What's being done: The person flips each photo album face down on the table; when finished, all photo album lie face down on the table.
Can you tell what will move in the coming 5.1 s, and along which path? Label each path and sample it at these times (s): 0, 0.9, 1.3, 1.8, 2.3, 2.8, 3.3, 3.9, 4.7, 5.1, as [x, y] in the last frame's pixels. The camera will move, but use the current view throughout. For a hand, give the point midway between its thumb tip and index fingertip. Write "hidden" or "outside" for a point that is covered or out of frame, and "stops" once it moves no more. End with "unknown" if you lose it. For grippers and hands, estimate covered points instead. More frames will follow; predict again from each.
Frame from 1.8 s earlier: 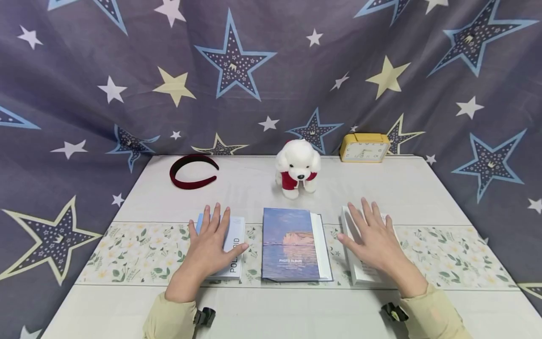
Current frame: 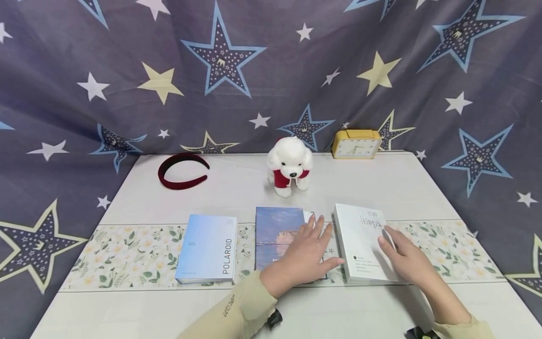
white photo album: [368, 243] [368, 243] [369, 242] [370, 241] [371, 241] [372, 240] [374, 238] [373, 238] [363, 236] [353, 235]
left hand: [331, 240] [341, 241] [339, 240] [337, 241] [337, 242] [338, 241] [344, 245] [345, 248] [350, 241] [349, 229]
right hand: [377, 232] [395, 225] [399, 224] [396, 223] [399, 221] [402, 218] [396, 214] [390, 218] [373, 224] [360, 222]

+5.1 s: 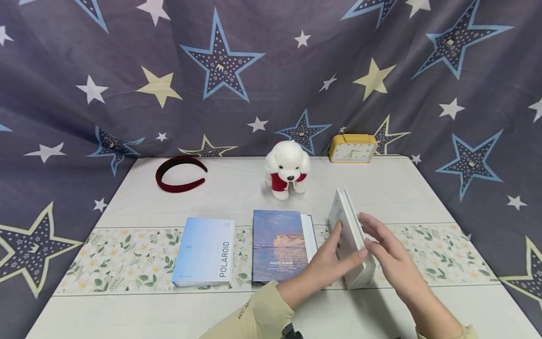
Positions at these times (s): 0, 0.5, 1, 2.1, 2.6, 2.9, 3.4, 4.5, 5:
white photo album: [350, 236] [348, 238] [354, 240] [364, 246] stops
left hand: [346, 231] [336, 229] [328, 239] [309, 248] [269, 243] [267, 242] [267, 242] [276, 232] [259, 232]
right hand: [356, 224] [344, 234] [351, 249] [328, 250] [310, 244] [320, 238] [316, 234] [286, 240] [286, 255]

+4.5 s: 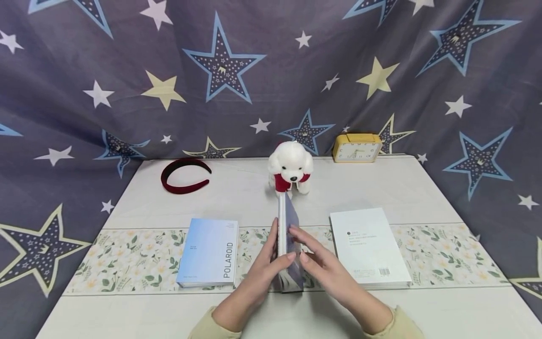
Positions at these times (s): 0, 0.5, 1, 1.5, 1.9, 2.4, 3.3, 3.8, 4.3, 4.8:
left hand: [279, 232] [262, 233] [258, 238] [264, 241] [267, 249] [271, 255] [220, 243] [196, 244] [192, 243] [204, 240]
right hand: [289, 240] [289, 255] [296, 254] [298, 251] [300, 252] [300, 252] [248, 255] [230, 261] [240, 251] [235, 242]

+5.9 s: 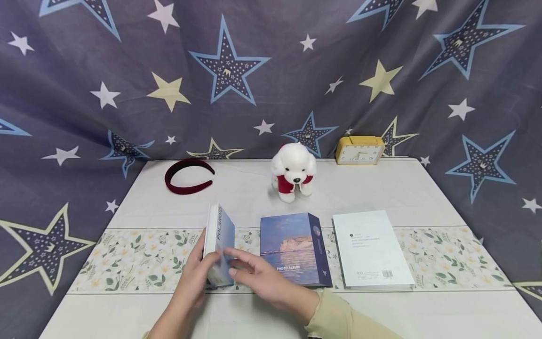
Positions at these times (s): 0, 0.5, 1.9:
left hand: [211, 234] [193, 236] [192, 241]

